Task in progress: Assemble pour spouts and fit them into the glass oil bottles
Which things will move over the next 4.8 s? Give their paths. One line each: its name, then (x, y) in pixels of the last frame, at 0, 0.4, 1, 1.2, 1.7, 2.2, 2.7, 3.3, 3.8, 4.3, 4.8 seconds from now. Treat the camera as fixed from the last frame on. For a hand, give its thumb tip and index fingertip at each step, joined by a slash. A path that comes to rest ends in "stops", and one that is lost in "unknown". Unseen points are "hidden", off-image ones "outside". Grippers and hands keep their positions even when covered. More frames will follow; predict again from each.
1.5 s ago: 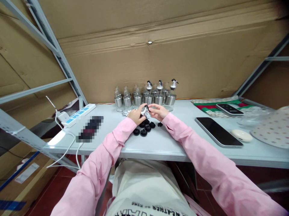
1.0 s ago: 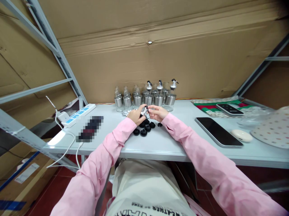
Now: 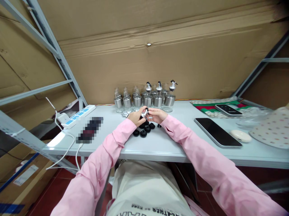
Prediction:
silver pour spout with black lever: (145, 113) (145, 113) (145, 113) (145, 113) (145, 112) (145, 113) (145, 113) (145, 113) (145, 112) (154, 105) (164, 101)
steel-sleeved glass oil bottle: (137, 100) (137, 100) (137, 100) (137, 100) (137, 100) (137, 100) (137, 100) (137, 100) (137, 100) (138, 100) (142, 108)
left hand: (143, 119)/(146, 108) (143, 118)/(146, 107) (143, 118)/(147, 107) (143, 118)/(146, 107) (146, 117)/(147, 106) (145, 117)/(147, 106) (145, 118)/(146, 107) (144, 116)/(147, 108) (144, 112)/(144, 105) (138, 94)/(138, 91) (136, 93)/(137, 87)
right hand: (148, 113)/(145, 112) (147, 113)/(145, 111) (147, 113)/(146, 111) (147, 113)/(146, 111) (147, 112)/(145, 110) (148, 113)/(146, 111) (149, 112)/(145, 111) (148, 114)/(144, 112) (148, 111)/(146, 109) (156, 101)/(156, 96) (168, 98)/(171, 95)

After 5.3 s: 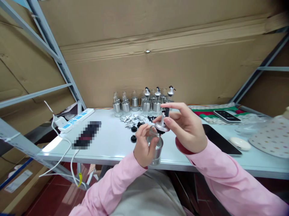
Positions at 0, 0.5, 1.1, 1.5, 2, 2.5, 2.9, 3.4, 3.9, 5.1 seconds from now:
silver pour spout with black lever: (162, 122) (152, 127) (154, 129) (155, 128) (133, 85) (135, 93) stops
steel-sleeved glass oil bottle: (154, 148) (154, 149) (154, 149) (154, 149) (135, 101) (136, 106) stops
left hand: (155, 139)/(147, 127) (155, 139)/(148, 124) (155, 138)/(154, 125) (154, 136)/(153, 125) (136, 89)/(133, 86) (137, 98)/(136, 95) (135, 103)/(135, 95) (130, 112)/(129, 114) (144, 118)/(144, 114) (146, 124)/(148, 118)
right hand: (167, 120)/(161, 106) (156, 126)/(148, 116) (156, 124)/(152, 116) (160, 122)/(154, 113) (170, 108)/(166, 104) (159, 109)/(156, 108) (149, 118)/(146, 118) (149, 120)/(149, 121) (147, 115)/(147, 118) (147, 114)/(146, 114)

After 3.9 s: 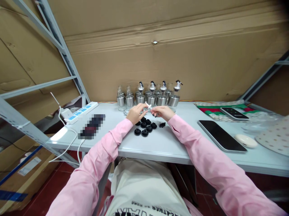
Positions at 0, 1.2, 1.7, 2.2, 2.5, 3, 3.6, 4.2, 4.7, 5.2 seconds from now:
silver pour spout body: (149, 109) (151, 110) (147, 114) (147, 113) (147, 113) (150, 112) (150, 112) (151, 112) (153, 112) (156, 108)
small black spout tip: hidden hidden hidden hidden (158, 121) (154, 108) (155, 109) hidden hidden hidden
left hand: (148, 112)/(148, 108) (150, 118)/(152, 112) (147, 117)/(151, 112) (147, 117)/(151, 112) (147, 117)/(151, 112) (147, 118)/(152, 113) (147, 119)/(150, 113) (148, 119)/(150, 112) (149, 120)/(151, 112) (137, 109)/(139, 107)
right hand: (152, 109)/(151, 112) (152, 107)/(151, 108) (159, 118)/(160, 118) (159, 123)/(158, 123) (157, 121)/(157, 121) (155, 108)/(155, 108) (155, 106)/(156, 108) (154, 103)/(152, 109) (154, 103)/(151, 109) (159, 97)/(156, 106)

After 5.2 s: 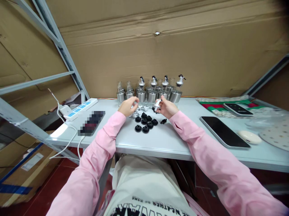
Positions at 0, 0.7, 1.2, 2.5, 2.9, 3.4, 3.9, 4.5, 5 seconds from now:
silver pour spout body: (157, 104) (157, 103) (156, 103) (155, 105) (154, 105) (154, 105) (149, 109) (148, 109) (147, 112)
round black spout base: (144, 116) (145, 114) (150, 108) (152, 109) (152, 109) (151, 108) (149, 106) (148, 106) (147, 109)
left hand: (138, 105)/(139, 103) (144, 114)/(146, 113) (150, 112)/(147, 111) (150, 112)/(155, 104) (149, 112)/(154, 105) (149, 111)/(153, 104) (148, 110)/(147, 105) (146, 110)/(146, 107) (146, 113)/(143, 115)
right hand: (160, 92)/(157, 101) (163, 92)/(159, 101) (159, 95)/(157, 101) (156, 97)/(155, 103) (156, 97)/(155, 103) (154, 99)/(154, 104) (152, 106)/(152, 104) (149, 111)/(150, 106) (149, 113)/(149, 109)

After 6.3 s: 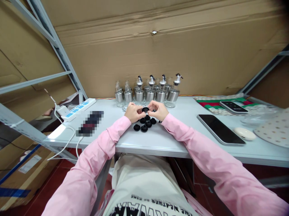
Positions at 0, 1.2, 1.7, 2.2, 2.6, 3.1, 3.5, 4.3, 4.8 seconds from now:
silver pour spout body: (146, 113) (141, 109) (141, 108) (143, 108) (142, 109) (143, 109) (142, 109) (145, 110) (145, 110)
thin black spout lever: hidden hidden (156, 112) (156, 111) (148, 104) (147, 104) (146, 105) (147, 106) (148, 107)
left hand: (143, 113)/(139, 115) (141, 111)/(144, 107) (141, 111)/(143, 107) (140, 113)/(144, 99) (141, 114)/(145, 100) (141, 115)/(144, 101) (142, 114)/(145, 104) (143, 115)/(147, 105) (144, 115)/(148, 106)
right hand: (147, 113)/(148, 110) (161, 106)/(158, 106) (157, 113)/(156, 113) (158, 114)/(158, 113) (149, 107)/(153, 106) (148, 108)/(151, 107) (146, 111)/(150, 109) (149, 109)/(147, 108) (148, 110)/(146, 108)

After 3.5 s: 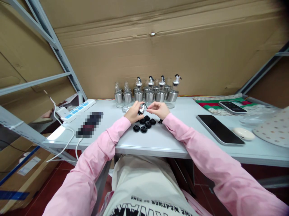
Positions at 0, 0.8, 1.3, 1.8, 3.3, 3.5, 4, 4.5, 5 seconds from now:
steel-sleeved glass oil bottle: (128, 97) (128, 97) (128, 97) (128, 97) (158, 134) (157, 136) (156, 135) (156, 135) (156, 138)
silver pour spout body: (142, 109) (145, 111) (145, 110) (146, 110) (170, 99) (165, 108) (160, 111) (158, 113) (159, 115)
round black spout base: (140, 112) (143, 114) (143, 114) (144, 113) (165, 102) (162, 112) (159, 116) (158, 118) (158, 120)
thin black spout lever: (145, 106) (147, 107) (147, 107) (148, 107) (178, 94) (171, 99) (164, 101) (160, 102) (159, 106)
left hand: (141, 115)/(145, 104) (143, 115)/(147, 105) (144, 115)/(147, 106) (144, 115)/(147, 105) (163, 125)/(160, 119) (161, 124)/(157, 117) (163, 125)/(157, 108) (161, 125)/(154, 111) (160, 126)/(154, 118)
right hand: (146, 111)/(150, 109) (148, 110)/(147, 109) (148, 111)/(145, 109) (147, 110)/(144, 109) (181, 97)/(178, 89) (175, 101)/(169, 94) (167, 103)/(160, 99) (162, 104)/(154, 101) (163, 108)/(153, 103)

